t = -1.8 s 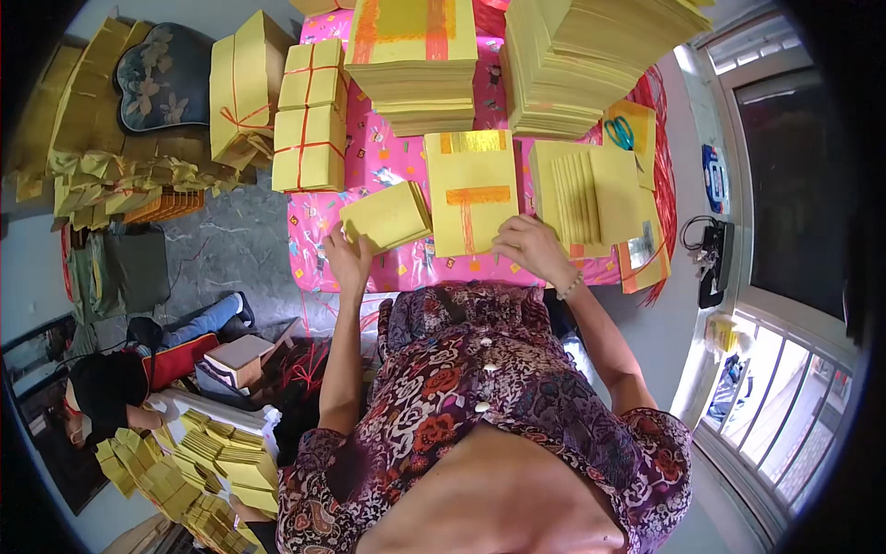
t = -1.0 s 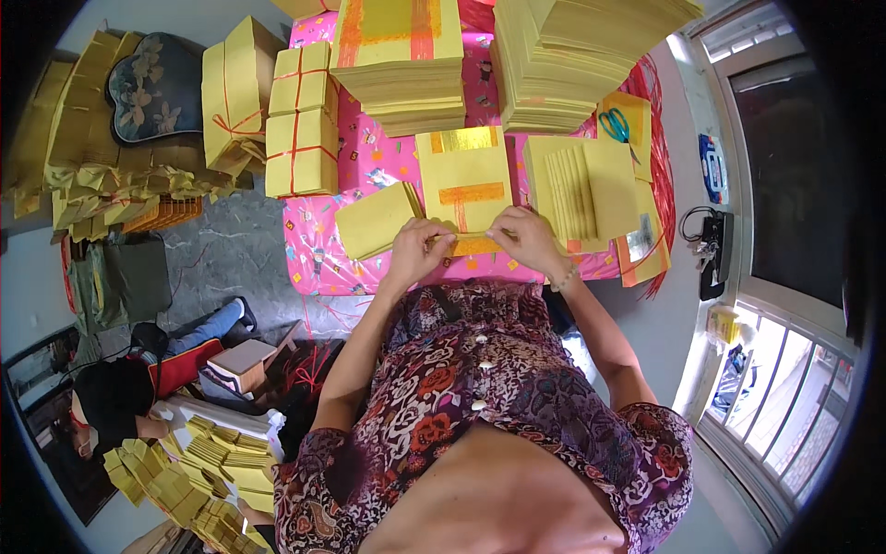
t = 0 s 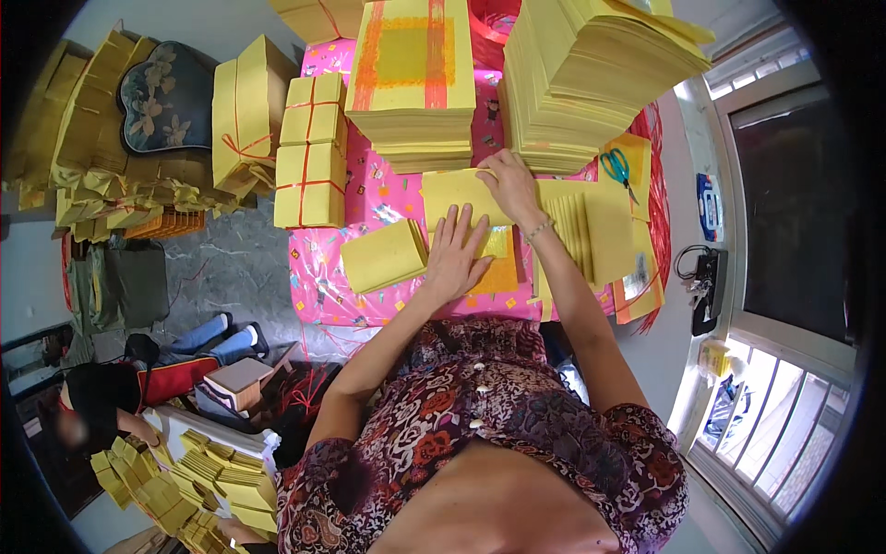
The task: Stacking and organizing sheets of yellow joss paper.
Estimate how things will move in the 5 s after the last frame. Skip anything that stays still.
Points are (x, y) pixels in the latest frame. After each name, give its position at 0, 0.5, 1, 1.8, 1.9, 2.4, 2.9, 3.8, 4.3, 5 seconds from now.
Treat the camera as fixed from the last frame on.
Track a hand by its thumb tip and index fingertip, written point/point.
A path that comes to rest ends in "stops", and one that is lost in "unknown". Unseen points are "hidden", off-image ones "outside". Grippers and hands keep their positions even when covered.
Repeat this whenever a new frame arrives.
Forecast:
yellow joss paper sheets with orange stripes: (464, 197) (463, 196) (463, 197) (467, 195) (466, 195) (468, 195) (466, 196) (467, 192) (411, 201) (381, 253)
left hand: (489, 258)/(485, 216) (489, 256)/(485, 214) (489, 257)/(484, 214) (491, 263)/(482, 216) (490, 265)/(481, 217) (485, 268)/(472, 216) (472, 265)/(463, 217) (439, 204)/(415, 201) (386, 227)/(376, 214) (363, 276)/(350, 270)
right hand: (478, 174)/(484, 169) (465, 182)/(463, 170) (462, 183)/(462, 171) (499, 222)/(505, 215) (487, 227)/(492, 221) (483, 229)/(490, 225) (478, 231)/(485, 215) (480, 228)/(479, 214) (486, 228)/(489, 208) (492, 288)/(493, 260)

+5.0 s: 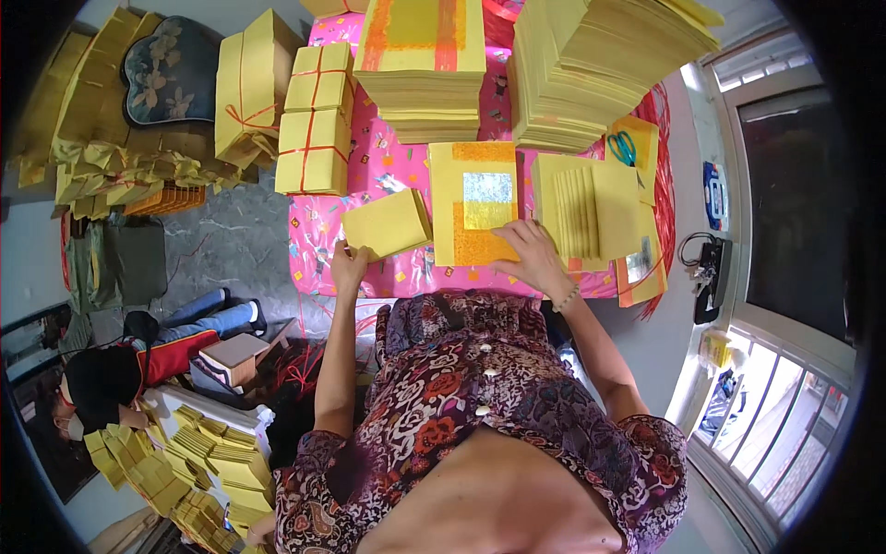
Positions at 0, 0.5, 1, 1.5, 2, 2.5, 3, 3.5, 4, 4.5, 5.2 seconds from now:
yellow joss paper sheets with silver-gold foil and orange bands: (473, 204) (481, 204) (482, 199) (481, 198) (481, 197) (481, 197) (483, 197) (482, 198) (484, 198) (486, 194) (476, 170)
left hand: (364, 247)/(351, 242) (388, 232)/(380, 218) (460, 259)/(459, 243) (457, 249)/(453, 246) (458, 258)/(456, 244) (457, 249)/(451, 243) (458, 250)/(451, 242) (458, 263)/(457, 247) (458, 253)/(453, 245) (465, 251)/(466, 234) (485, 245)/(488, 204)
right hand: (496, 262)/(498, 234) (499, 261)/(502, 254) (499, 254)/(504, 252) (496, 262)/(506, 247) (495, 251)/(506, 244) (495, 265)/(504, 244) (495, 257)/(504, 242) (495, 257)/(505, 243) (494, 260)/(503, 241) (494, 252)/(500, 241) (492, 162)/(496, 156)

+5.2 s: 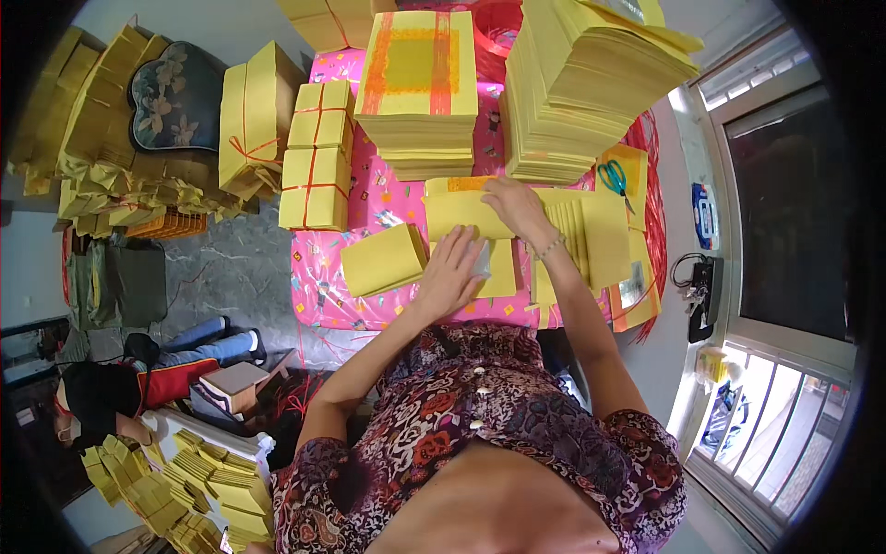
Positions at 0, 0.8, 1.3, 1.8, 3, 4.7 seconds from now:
yellow joss paper sheets with silver-gold foil and orange bands: (467, 212) (465, 205) (468, 205) (467, 203) (466, 207) (416, 214)
left hand: (479, 279)/(482, 239) (487, 261)/(483, 220) unknown
right hand: (484, 199)/(488, 192) (468, 190)/(468, 180) (507, 224)/(520, 206) (497, 208)/(504, 186) (487, 232)/(493, 230) (495, 241)/(496, 224)

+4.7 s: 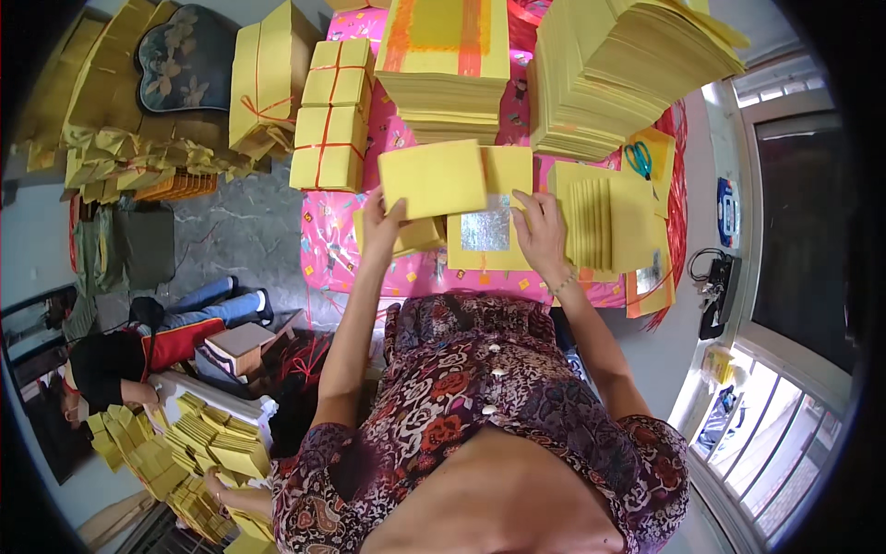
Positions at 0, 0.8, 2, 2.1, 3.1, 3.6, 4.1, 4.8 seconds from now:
yellow joss paper sheets with silver-gold foil and orange bands: (433, 179) (395, 221) stops
yellow joss paper sheets with silver foil square: (489, 217) (489, 217) (497, 208) stops
left hand: (402, 199)/(393, 185) (370, 237)/(359, 215) (462, 275)/(458, 249) (463, 274)/(459, 249) (469, 263)/(466, 253) (471, 256)/(465, 256) stops
right hand: (514, 211)/(517, 194) (522, 240)/(521, 227) (516, 274)/(520, 236) (515, 273)/(520, 236) (510, 267)/(514, 258) stops

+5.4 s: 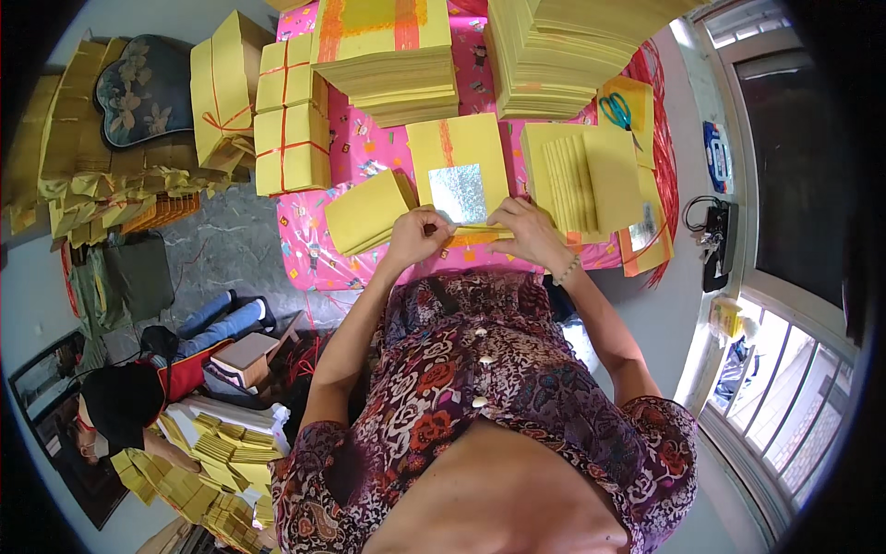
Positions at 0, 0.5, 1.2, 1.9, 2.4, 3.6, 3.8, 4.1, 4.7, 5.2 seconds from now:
yellow joss paper sheets with silver foil square: (457, 175) (456, 172) (456, 172) (456, 172) (456, 172) (454, 145) stops
left hand: (451, 230)/(444, 231) (453, 229)/(444, 226) (450, 234)/(441, 225) (456, 235)/(449, 219) (453, 229)/(448, 218) (478, 201)/(470, 154) (478, 204)/(471, 157) unknown
right hand: (492, 243)/(493, 224) (489, 225)/(496, 215) (487, 220)/(493, 211) (486, 236)/(492, 215) (483, 232)/(492, 213) (466, 128)/(465, 114) (466, 130)/(464, 115) (459, 133)/(456, 117) (457, 132)/(456, 118) (478, 163)/(483, 156)

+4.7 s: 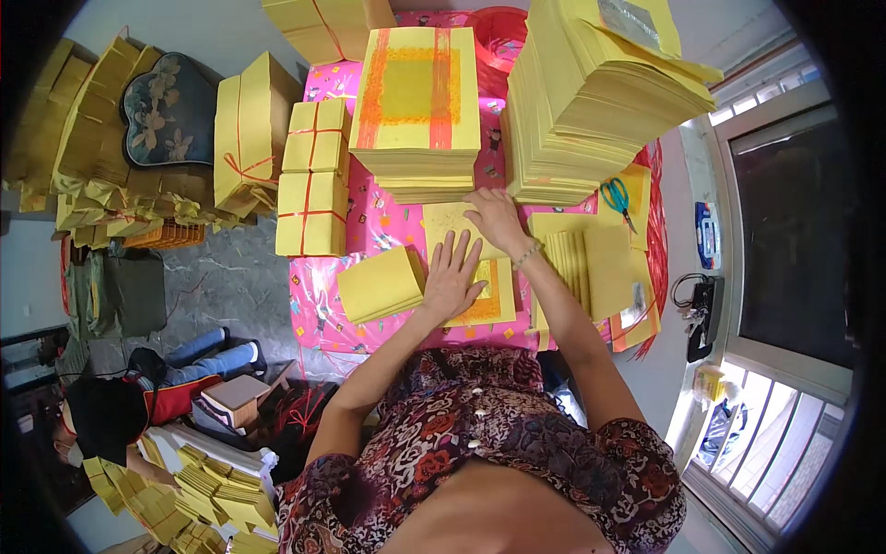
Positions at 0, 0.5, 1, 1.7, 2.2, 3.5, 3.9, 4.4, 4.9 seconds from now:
yellow joss paper sheets with silver foil square: (464, 227) (465, 228) (464, 227) (466, 227) (462, 225) (375, 276) stops
right hand: (467, 214)/(467, 199) (485, 246)/(490, 239) (487, 255)/(493, 253) (480, 260)/(483, 240) (478, 255)/(477, 243) (491, 296)/(490, 285) (493, 324)/(492, 303) (490, 311)/(495, 308) (490, 307)/(495, 305)

